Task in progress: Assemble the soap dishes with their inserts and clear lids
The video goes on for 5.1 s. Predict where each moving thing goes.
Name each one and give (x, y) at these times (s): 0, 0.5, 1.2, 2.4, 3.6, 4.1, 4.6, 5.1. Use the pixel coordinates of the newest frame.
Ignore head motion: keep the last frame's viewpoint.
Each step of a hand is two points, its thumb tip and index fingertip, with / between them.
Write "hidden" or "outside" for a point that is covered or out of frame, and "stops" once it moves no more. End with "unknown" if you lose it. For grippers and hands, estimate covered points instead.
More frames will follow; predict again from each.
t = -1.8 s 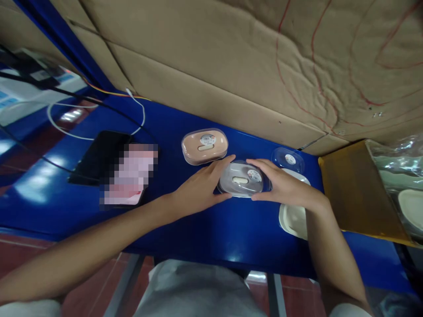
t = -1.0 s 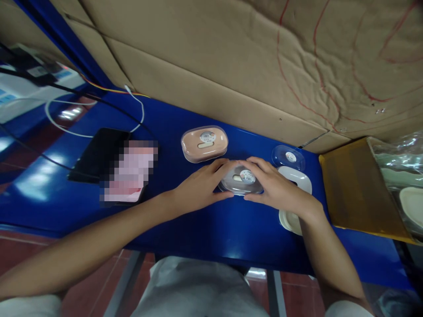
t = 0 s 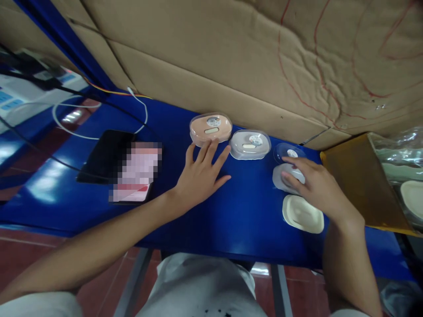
small gray soap dish insert: (288, 179) (288, 179) (288, 179) (249, 190) (250, 177) (252, 180) (254, 184) (254, 184)
small clear lid: (290, 154) (290, 154) (290, 154) (290, 154) (290, 154) (289, 158) (282, 170) (272, 177)
small cream soap dish base: (303, 214) (283, 211) (253, 193) hidden hidden hidden hidden hidden
left hand: (229, 173)/(230, 148) (240, 198)/(249, 177) (239, 207)/(246, 192) (239, 209)/(252, 177) (234, 188)/(242, 172) (236, 191)/(241, 180) (238, 193)/(243, 181) (237, 193)/(245, 176)
right hand: (285, 175)/(280, 161) (279, 214)/(276, 198) (289, 177)/(288, 165) (250, 207)/(247, 185) (260, 195)/(254, 181) (285, 174)/(289, 159) (277, 180)/(284, 162) (267, 191)/(271, 168)

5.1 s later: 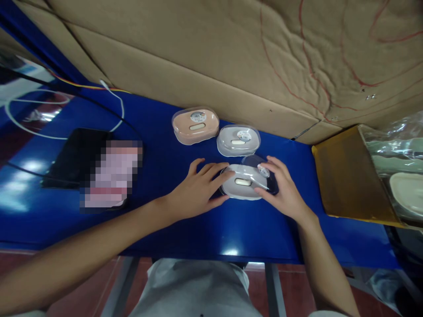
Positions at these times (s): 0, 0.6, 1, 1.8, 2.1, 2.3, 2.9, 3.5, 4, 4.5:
small clear lid: (260, 174) (246, 180) stops
right hand: (256, 188)/(260, 165) (247, 199)/(246, 175) (245, 200)/(243, 176) (244, 201)/(242, 177) (243, 204)/(242, 177) (244, 203)/(243, 176) (243, 203)/(242, 178) (243, 203)/(240, 177) (247, 203)/(247, 173) (249, 203)/(246, 175)

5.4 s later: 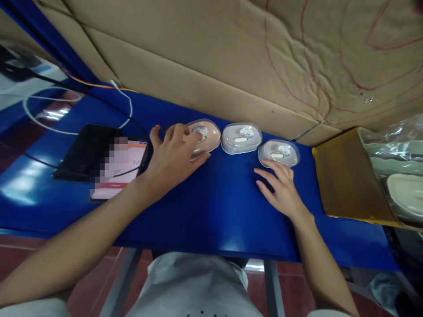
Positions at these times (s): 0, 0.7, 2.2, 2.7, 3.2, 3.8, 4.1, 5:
pink soap dish insert: (201, 140) (217, 172) (228, 186) (229, 182) (230, 178) (227, 171) (225, 166) (207, 159)
large clear lid: (201, 136) (216, 166) (193, 133) stops
large cream soap dish base: hidden hidden hidden hidden (225, 199) (226, 195) (225, 195) (205, 198)
left hand: (205, 152)/(201, 135) (215, 183)/(217, 160) (225, 205)/(233, 185) (224, 200)/(237, 182) (226, 193)/(229, 181) (223, 188)/(225, 173) (221, 183)/(225, 167) (204, 175)/(214, 162)
right hand: (259, 183)/(254, 171) (249, 194)/(242, 181) (240, 204)/(237, 195) (243, 202)/(236, 185) (246, 198)/(238, 183) (245, 200)/(237, 192) (243, 203)/(236, 198) (221, 220)/(217, 210)

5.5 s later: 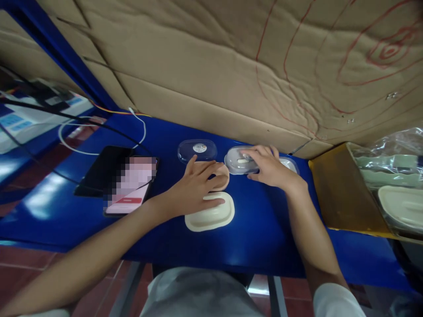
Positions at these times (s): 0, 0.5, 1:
medium gray soap dish insert: (242, 162) (246, 175) (246, 175)
medium clear lid: (243, 158) (250, 149) (245, 154)
left hand: (221, 198)/(227, 181) (227, 211)/(236, 194) (234, 214)/(244, 203)
right hand: (249, 175)/(238, 152) (246, 163)/(245, 144) (241, 166)/(238, 148)

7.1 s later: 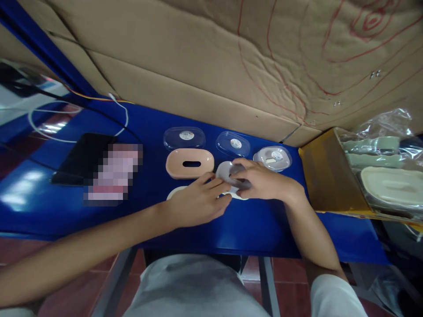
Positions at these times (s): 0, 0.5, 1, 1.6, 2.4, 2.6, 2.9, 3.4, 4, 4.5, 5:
medium gray soap dish insert: (233, 176) (235, 167) stops
small gray soap dish insert: (272, 160) (272, 160) (270, 162) (273, 173) (271, 176) (274, 179) (283, 177) (273, 165) (271, 170) stops
small clear lid: (274, 157) (274, 157) (270, 158) (271, 144) (265, 147) stops
left hand: (226, 201)/(225, 200) (229, 225)/(235, 222) (226, 221)/(228, 222) (226, 220)/(226, 222) (226, 220)/(225, 221) (226, 218)/(225, 221) (223, 221)/(224, 223) (225, 223)/(227, 224) (204, 209)/(217, 206) (192, 176)/(200, 159) (189, 184)/(193, 163)
right hand: (242, 193)/(233, 185) (239, 181)/(230, 170) (269, 174)/(262, 145) (265, 156)/(268, 131) (270, 191)/(268, 174) (274, 195)/(270, 180) (283, 190)/(280, 176) (273, 178)/(270, 171) (272, 177)/(269, 175) (225, 204)/(218, 199) (210, 220)/(203, 212)

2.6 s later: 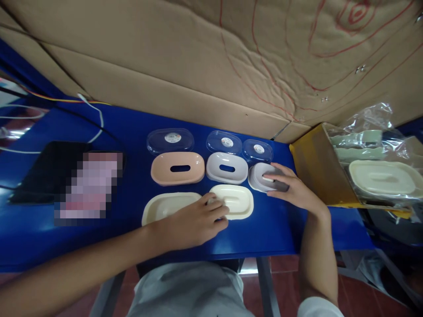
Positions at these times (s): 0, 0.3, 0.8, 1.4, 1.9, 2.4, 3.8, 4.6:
pink soap dish insert: (178, 168) (178, 168) (178, 168) (178, 168) (182, 169) (177, 173) (174, 214) (174, 214)
small gray soap dish insert: (267, 178) (276, 175) (266, 164) (264, 169) stops
left hand: (220, 222)/(220, 225) (218, 225)/(218, 227) (219, 227)/(222, 228) (197, 216)/(211, 212) (181, 182)/(189, 163) (179, 190)/(182, 167) (180, 195)/(184, 180) (184, 155)/(174, 132)
right hand: (268, 193)/(264, 179) (277, 189)/(274, 174) (267, 176)/(263, 170) (265, 176)/(262, 174) (219, 208)/(211, 204) (203, 226)/(196, 218) (206, 219)/(191, 217) (201, 228)/(187, 225)

